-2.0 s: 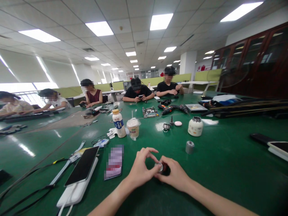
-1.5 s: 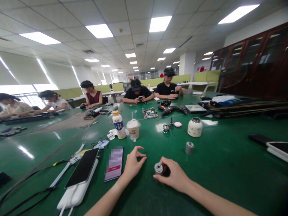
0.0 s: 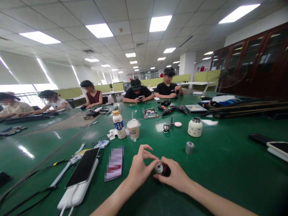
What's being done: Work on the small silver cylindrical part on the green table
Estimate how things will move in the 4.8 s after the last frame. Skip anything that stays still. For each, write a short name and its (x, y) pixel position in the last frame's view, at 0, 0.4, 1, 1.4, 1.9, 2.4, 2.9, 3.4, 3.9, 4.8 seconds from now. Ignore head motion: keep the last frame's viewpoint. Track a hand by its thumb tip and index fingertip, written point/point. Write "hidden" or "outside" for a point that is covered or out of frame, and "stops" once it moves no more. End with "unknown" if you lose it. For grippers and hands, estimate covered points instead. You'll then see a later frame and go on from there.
left hand: (157, 159)/(153, 152) (147, 157)/(144, 148) (161, 168)/(160, 159) (159, 166)/(158, 155) (162, 173)/(155, 154) (162, 174)/(156, 157) (162, 174)/(156, 158) (163, 175)/(157, 159) (166, 176)/(161, 163) (166, 176)/(162, 164)
right hand: (156, 176)/(162, 171) (156, 176)/(162, 171) (156, 176)/(162, 171) (156, 176)/(162, 171) (167, 176)/(159, 160) (165, 164)/(165, 157) (159, 166)/(160, 165) (165, 151)/(165, 151) (166, 154)/(167, 153) (160, 164)/(161, 162)

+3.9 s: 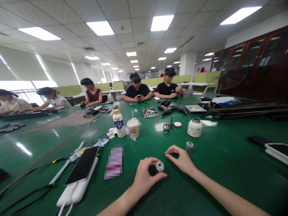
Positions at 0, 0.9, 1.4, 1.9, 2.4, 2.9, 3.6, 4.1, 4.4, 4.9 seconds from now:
right hand: (165, 154)/(167, 153) (159, 164)/(161, 161) (160, 163)/(162, 163) (168, 156)/(169, 158) (160, 161)/(161, 160) (160, 162)/(161, 157) (167, 153)/(167, 154) (162, 157)/(163, 159) (161, 164)/(160, 166) (161, 164)/(160, 165)

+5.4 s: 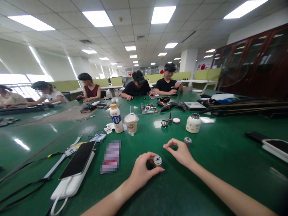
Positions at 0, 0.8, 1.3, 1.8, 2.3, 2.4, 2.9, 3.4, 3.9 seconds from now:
right hand: (164, 145)/(166, 147) (158, 159)/(158, 163) (158, 156)/(158, 159) (157, 155)/(159, 150) (164, 147)/(166, 147) (164, 150)/(166, 151) (158, 153)/(160, 154) (158, 152)/(159, 148) (161, 148)/(163, 148)

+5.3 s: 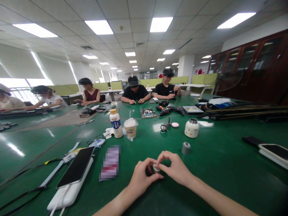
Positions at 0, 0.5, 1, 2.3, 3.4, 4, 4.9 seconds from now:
right hand: (157, 164)/(158, 165) (158, 165)/(157, 167) (164, 155)/(166, 156) (158, 163)/(158, 165) (158, 165)/(161, 168) (158, 158)/(161, 155) (163, 152)/(166, 154)

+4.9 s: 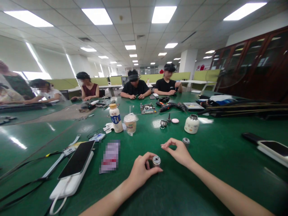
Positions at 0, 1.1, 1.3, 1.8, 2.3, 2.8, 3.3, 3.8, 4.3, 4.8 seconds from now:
right hand: (162, 146)/(166, 149) (156, 157)/(156, 159) (160, 148)/(161, 149) (164, 147)/(166, 151) (158, 159)/(158, 165) (159, 159)/(159, 164) (157, 159)/(157, 158) (165, 149)/(166, 151) (159, 149)/(162, 150) (156, 158)/(155, 157)

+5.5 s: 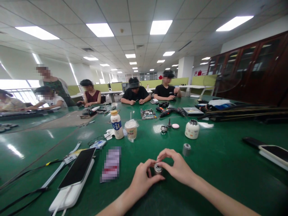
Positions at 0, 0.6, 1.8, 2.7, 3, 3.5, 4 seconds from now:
right hand: (159, 161)/(159, 159) (166, 156)/(166, 156) (158, 162)/(158, 164) (162, 154)/(163, 155) (159, 164)/(157, 166) stops

